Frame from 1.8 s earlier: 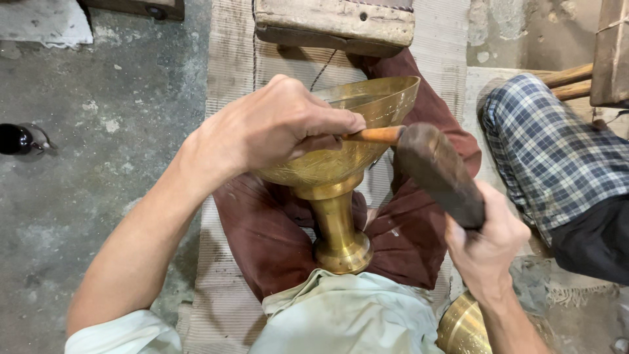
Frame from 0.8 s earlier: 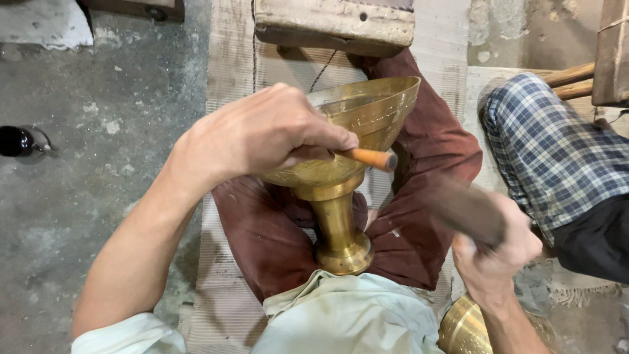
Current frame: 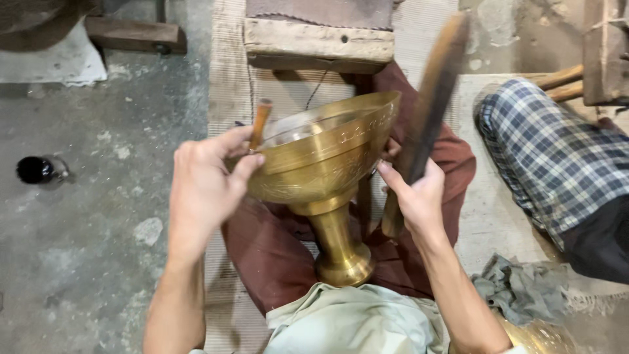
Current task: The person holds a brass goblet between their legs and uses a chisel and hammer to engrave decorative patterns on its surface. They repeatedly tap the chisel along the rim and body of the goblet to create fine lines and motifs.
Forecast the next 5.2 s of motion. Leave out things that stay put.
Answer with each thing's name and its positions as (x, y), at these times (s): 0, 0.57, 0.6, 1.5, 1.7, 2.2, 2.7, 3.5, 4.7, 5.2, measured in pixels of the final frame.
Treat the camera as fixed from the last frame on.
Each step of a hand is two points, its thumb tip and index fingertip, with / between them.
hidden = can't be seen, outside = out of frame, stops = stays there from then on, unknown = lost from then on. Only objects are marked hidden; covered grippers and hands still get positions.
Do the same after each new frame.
brass goblet: (316, 177) (342, 168) stops
dark wooden mallet stick: (426, 123) (419, 150) (418, 150) (480, 167) (475, 170) (471, 147) (419, 161) (463, 145) (434, 103) (419, 141)
orange-handled chisel: (258, 130) (147, 197) (147, 216) (214, 279) stops
orange-handled chisel: hidden (375, 166) (375, 166) hidden hidden (331, 146) (361, 100) (378, 111) (341, 116) (370, 112)
left hand: (258, 155)/(255, 128) (163, 213)/(150, 208) (157, 227)/(145, 225) (384, 158)/(379, 141) (382, 153)/(382, 156) (341, 164)/(333, 139) (357, 124)/(366, 83) (360, 130)/(385, 98) (340, 129)/(337, 101) (358, 133)/(382, 96)
right hand: (380, 165)/(388, 153) (388, 170)/(396, 159) (389, 172)/(397, 161) (431, 192)/(447, 179) (423, 209)/(436, 193) (416, 206)/(432, 189) (398, 210)/(411, 197) (445, 172)/(470, 159) (495, 131)/(492, 97) (424, 181)/(440, 156)

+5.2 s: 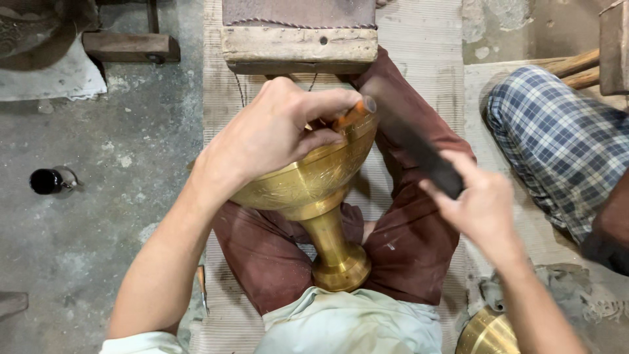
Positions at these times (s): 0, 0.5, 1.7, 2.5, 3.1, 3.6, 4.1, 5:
dark wooden mallet stick: (417, 140) (436, 144) (379, 105) (404, 106) (488, 134) (419, 180) (490, 152) (479, 128)
orange-handled chisel: (348, 118) (354, 126) hidden (305, 132) (351, 125) (358, 147) (357, 122) (321, 123)
left hand: (341, 139)/(361, 100) (339, 140)/(371, 105) (309, 139)/(293, 133) (314, 133)/(302, 124) (342, 144)/(354, 115) (335, 163)/(371, 138) (342, 141)/(377, 102) (324, 140)/(322, 100)
right hand: (422, 182)/(439, 155) (449, 172)/(464, 160) (503, 141)/(468, 93) (498, 123)/(478, 70) (459, 176)/(479, 167) (416, 211)/(431, 194) (426, 193)/(450, 172) (458, 173)/(472, 149)

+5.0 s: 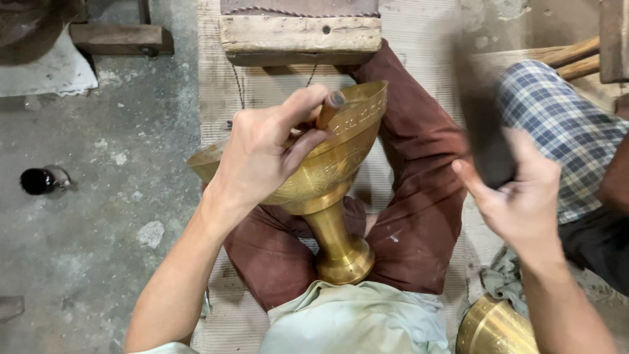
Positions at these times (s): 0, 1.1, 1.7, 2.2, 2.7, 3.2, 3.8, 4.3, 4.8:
dark wooden mallet stick: (482, 118) (472, 185) (457, 195) (423, 181) (506, 136) (426, 115) (404, 100) (414, 133) (480, 137)
orange-handled chisel: (325, 115) (360, 144) (358, 145) (353, 142) (350, 121) (323, 118) (307, 127) (336, 119) (345, 128)
left hand: (329, 133)/(327, 91) (339, 147)/(379, 129) (335, 156)/(377, 136) (331, 149)/(362, 126) (335, 135)/(358, 103) (322, 136)/(321, 95) (315, 134)/(301, 113) (327, 140)/(342, 102) (326, 144)/(350, 111)
right hand: (461, 164)/(475, 140) (426, 210)/(449, 195) (427, 213)/(449, 206) (426, 216)/(442, 191) (442, 189)/(467, 163) (504, 149)/(485, 124) (493, 134)/(470, 89) (446, 176)/(448, 139) (456, 171)/(480, 158)

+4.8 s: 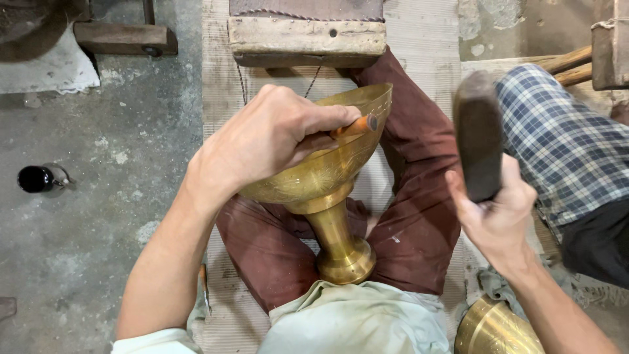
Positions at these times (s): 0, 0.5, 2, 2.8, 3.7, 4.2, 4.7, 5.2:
dark wooden mallet stick: (480, 140) (495, 132) (334, 87) (469, 172) (464, 165) (476, 164) (409, 147) (469, 108)
orange-handled chisel: (352, 128) (338, 122) hidden (346, 124) (350, 116) (356, 127) (312, 123) (326, 126)
left hand: (332, 144)/(357, 112) (325, 140)/(337, 102) (303, 137)/(287, 126) (336, 145)/(347, 110) (337, 137)/(360, 94) (341, 139)/(374, 110) (314, 138)/(310, 97) (322, 146)/(329, 107)
right hand: (456, 173)/(480, 160) (470, 162)/(499, 124) (491, 108)/(459, 56) (470, 183)/(474, 162) (428, 190)/(448, 177) (442, 189)/(469, 173) (439, 195)/(441, 152) (466, 147)/(492, 103)

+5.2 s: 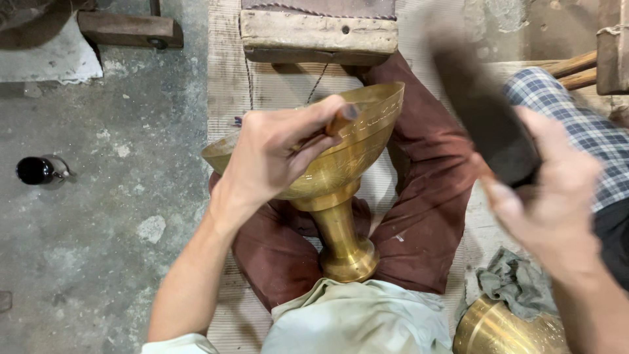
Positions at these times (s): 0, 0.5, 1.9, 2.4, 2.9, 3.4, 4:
dark wooden mallet stick: (480, 108) (447, 195) (452, 196) (406, 159) (425, 124) (417, 105) (386, 113)
orange-handled chisel: (336, 123) (361, 146) (354, 155) (337, 115) (339, 123) (322, 122) (311, 131)
left hand: (332, 143)/(341, 103) (333, 148)/(379, 136) (336, 158)/(367, 138) (331, 138)/(344, 98) (333, 139)/(344, 104) (320, 139)/(319, 106) (317, 139)/(306, 126)
right hand: (475, 147)/(504, 104) (431, 207)/(451, 185) (445, 204)/(472, 182) (440, 201)/(437, 158) (475, 144)/(465, 119) (496, 136)/(488, 86) (485, 147)/(460, 94)

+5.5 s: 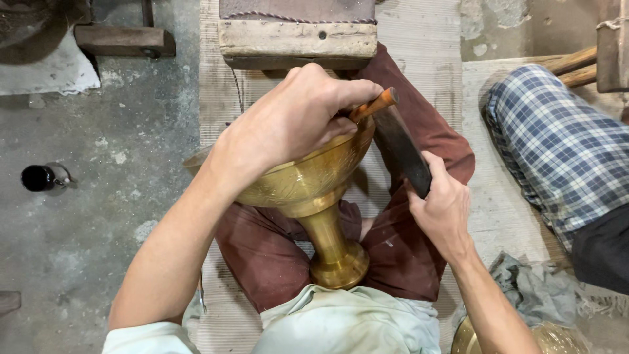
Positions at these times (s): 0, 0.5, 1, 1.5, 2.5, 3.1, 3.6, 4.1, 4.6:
dark wooden mallet stick: (404, 149) (454, 152) (458, 105) (447, 63) (444, 64) (446, 137) (460, 176) (442, 160) (439, 152)
orange-handled chisel: (366, 109) (365, 111) (347, 105) (312, 117) (323, 112) (364, 116) (371, 136) (367, 105) (368, 111)
left hand: (354, 129)/(383, 91) (353, 130)/(384, 92) (344, 126)/(354, 90) (320, 124)/(311, 93) (329, 125)/(327, 90) (350, 136)/(372, 103) (347, 150)/(384, 126) (354, 126)/(375, 93) (355, 132)/(377, 98)
right hand: (408, 179)/(422, 154) (443, 169)/(464, 144) (496, 136)/(495, 102) (499, 119)/(492, 63) (498, 113)/(491, 65) (458, 171)/(468, 146) (410, 202)/(430, 186) (410, 190)/(427, 175) (425, 187)/(442, 165)

